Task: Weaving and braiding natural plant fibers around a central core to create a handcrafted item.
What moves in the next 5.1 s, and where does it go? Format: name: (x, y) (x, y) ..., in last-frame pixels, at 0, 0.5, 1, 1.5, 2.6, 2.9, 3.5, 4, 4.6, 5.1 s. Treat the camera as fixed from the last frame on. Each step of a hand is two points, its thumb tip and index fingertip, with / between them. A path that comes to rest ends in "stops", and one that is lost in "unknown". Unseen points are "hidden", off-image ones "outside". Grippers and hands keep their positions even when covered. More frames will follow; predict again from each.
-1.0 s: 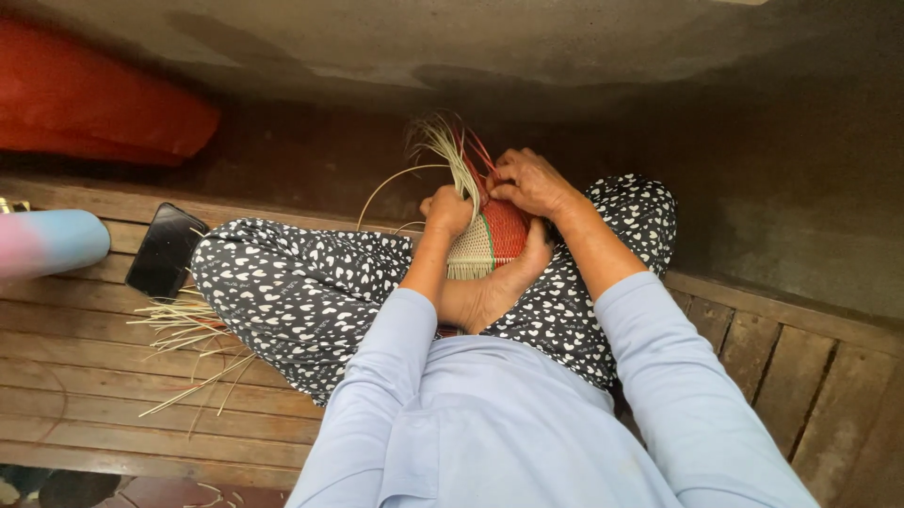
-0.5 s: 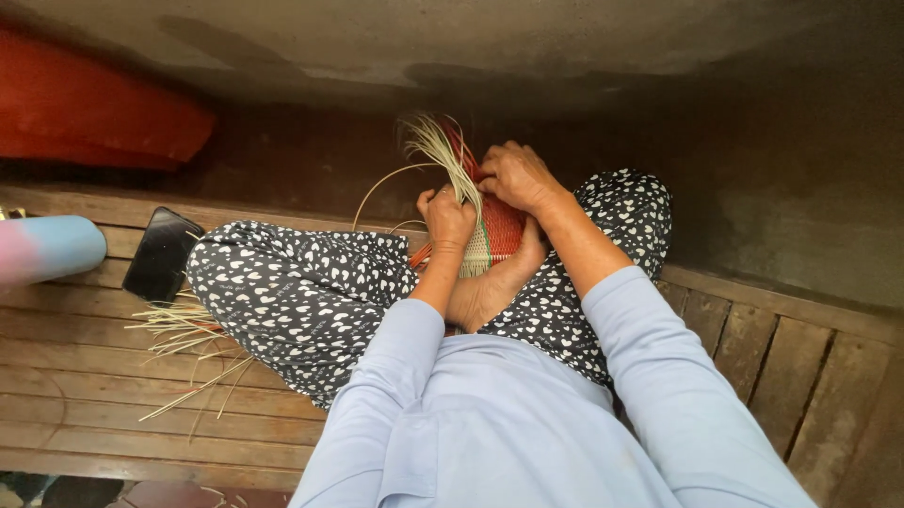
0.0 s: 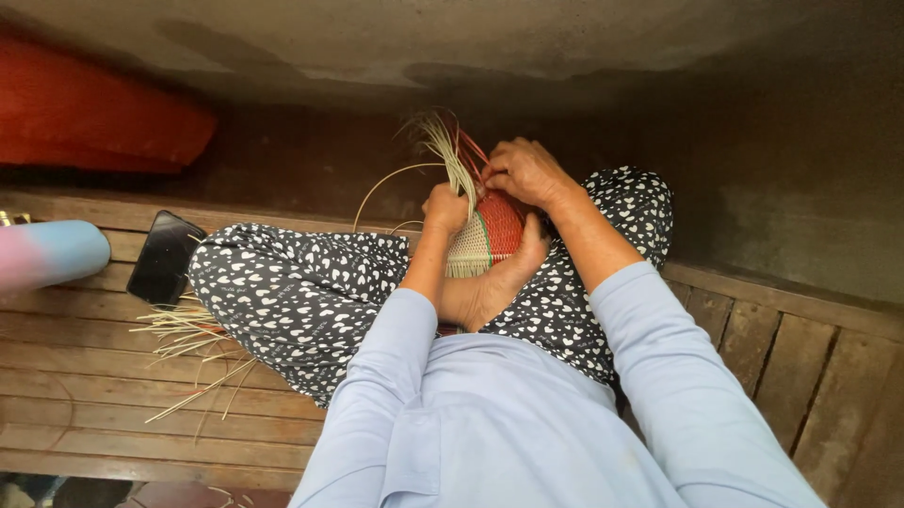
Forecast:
left hand: (479, 187)/(470, 192) (468, 198)/(464, 198) (481, 183)/(471, 186) (475, 187)/(464, 196) (459, 187)/(460, 188) (465, 172)/(464, 194) (253, 66)/(241, 75) (440, 219)/(422, 216) (445, 219)/(435, 225) (412, 186)/(394, 184)
right hand: (484, 184)/(486, 182) (481, 179)/(484, 179) (485, 181)/(486, 182) (488, 170)/(477, 168) (446, 203)/(450, 196) (427, 175)/(414, 149) (616, 346)/(609, 385) (576, 251)/(567, 242) (471, 191)/(470, 168) (482, 174)/(476, 169)

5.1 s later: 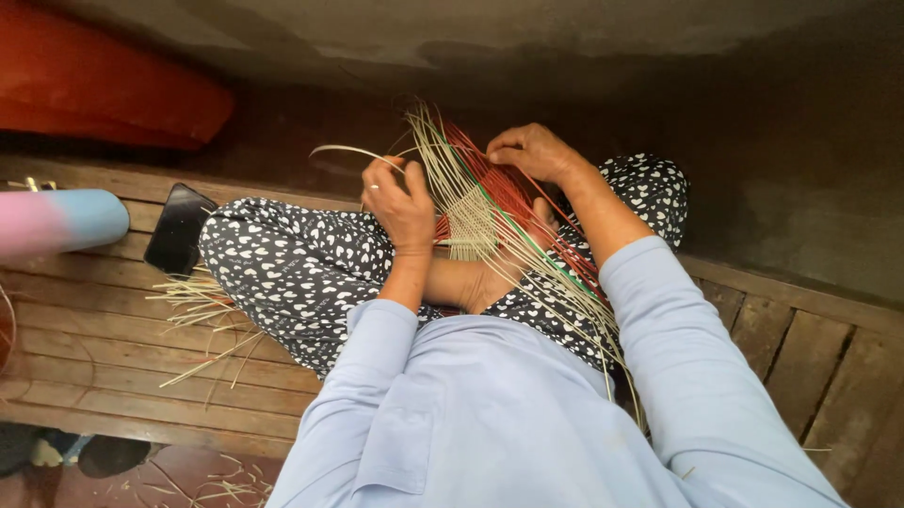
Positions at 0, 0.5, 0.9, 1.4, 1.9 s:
left hand: (419, 164)/(401, 162) (391, 148)/(329, 143) (493, 147)/(495, 136) (501, 132)/(481, 158) (487, 156)/(475, 165)
right hand: (491, 156)/(486, 150) (503, 152)/(505, 146) (493, 150)/(492, 152) (498, 157)/(494, 158) (493, 159)/(485, 159)

